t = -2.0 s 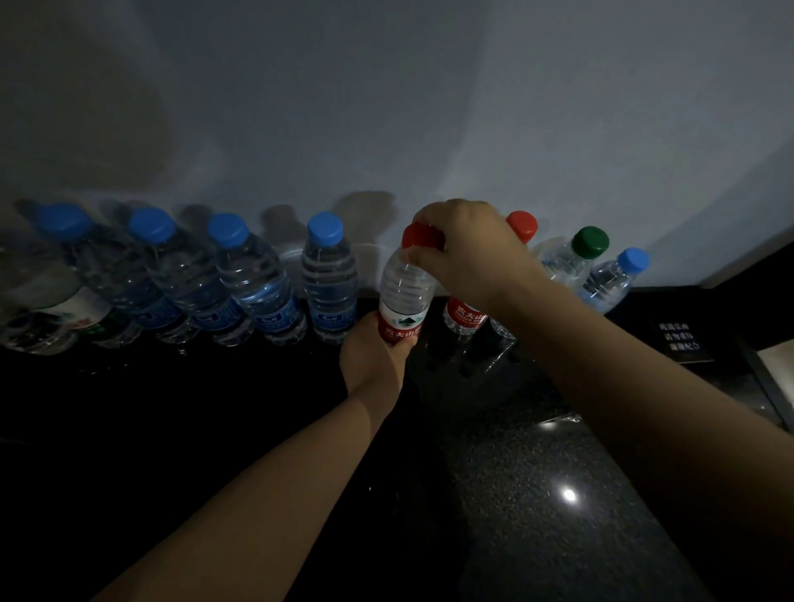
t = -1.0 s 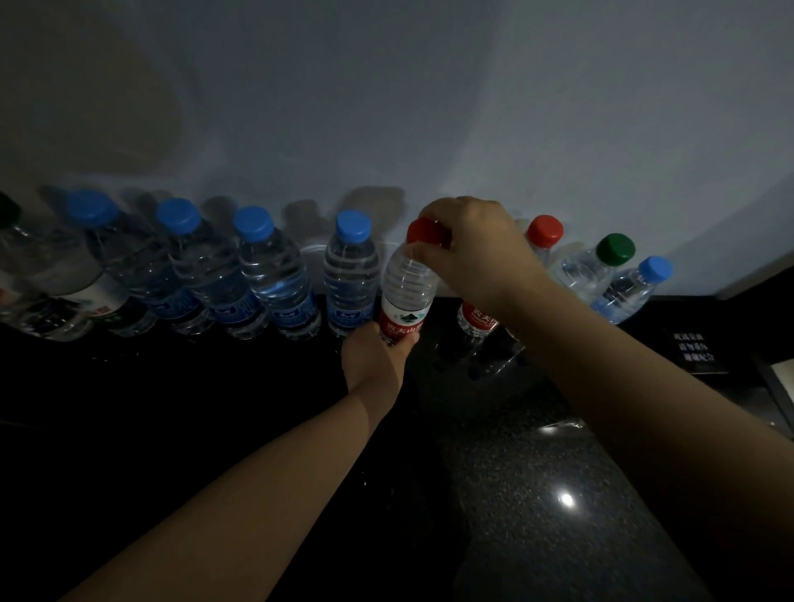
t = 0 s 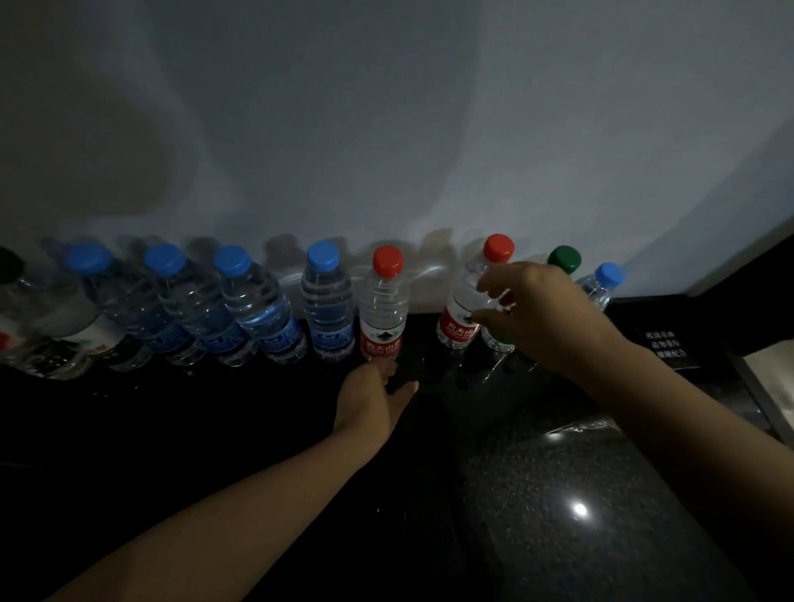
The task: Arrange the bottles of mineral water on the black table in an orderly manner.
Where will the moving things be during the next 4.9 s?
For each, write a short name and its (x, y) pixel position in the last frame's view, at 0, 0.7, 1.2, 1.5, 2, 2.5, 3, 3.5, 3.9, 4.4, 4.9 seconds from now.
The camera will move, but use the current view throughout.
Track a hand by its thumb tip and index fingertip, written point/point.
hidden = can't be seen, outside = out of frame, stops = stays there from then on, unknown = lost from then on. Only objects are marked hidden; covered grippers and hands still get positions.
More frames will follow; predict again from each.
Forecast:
red-capped water bottle: (473, 294) (474, 293) (469, 291) (469, 288) (453, 299) (449, 303) (443, 305) stops
left hand: (411, 380)/(393, 361) (453, 361)/(427, 322) (480, 334)/(455, 306) (478, 321)/(461, 306) (459, 336)/(436, 327) (452, 342)/(438, 342) (456, 368)/(420, 331) (448, 373)/(412, 334) (445, 372)/(417, 339) (490, 379)/(464, 342) (500, 367)/(476, 340)
right hand: (474, 313)/(473, 282) (480, 258)/(496, 235) (487, 265)/(481, 242) (487, 263)/(481, 242) (464, 272)/(464, 251) (457, 273)/(460, 253) (449, 271)/(453, 253) (444, 268)/(446, 254) (467, 288)/(473, 245) (553, 264)/(582, 241) (544, 264)/(568, 260)

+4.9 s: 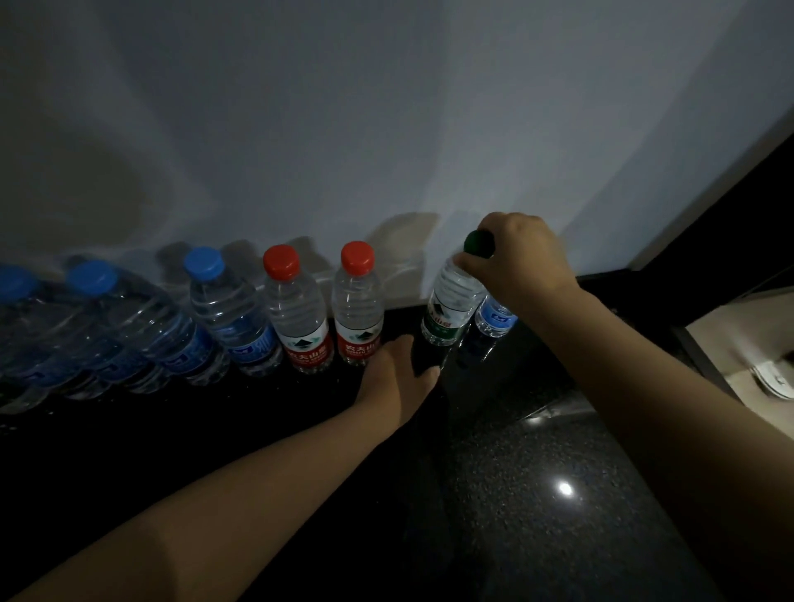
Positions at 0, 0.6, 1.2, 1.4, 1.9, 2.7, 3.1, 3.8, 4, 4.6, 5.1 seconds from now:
green-capped water bottle: (454, 293) (466, 297) (450, 298) (435, 297) (420, 299) stops
small blue-capped water bottle: (504, 304) (504, 304) (504, 304) (504, 304) (504, 304) (504, 304) (515, 292) (510, 295) (499, 303) (478, 306) (466, 307)
left hand: (433, 364)/(410, 338) (464, 343)/(441, 322) (456, 335)/(435, 326) (443, 332)/(414, 329) (429, 337)/(406, 355) (417, 358)/(400, 359) (461, 372)/(442, 358) (483, 359)/(455, 331) (484, 355)/(453, 331) (477, 361)/(456, 337) (471, 363)/(433, 334)
right hand: (459, 250)/(485, 244) (481, 271)/(478, 245) (465, 271)/(457, 246) (449, 272)/(437, 244) (432, 269)/(421, 243) (433, 286)/(435, 228) (530, 277)/(540, 245) (520, 269)/(520, 253) (510, 280)/(507, 263) (483, 282)/(483, 273) (473, 282)/(471, 269)

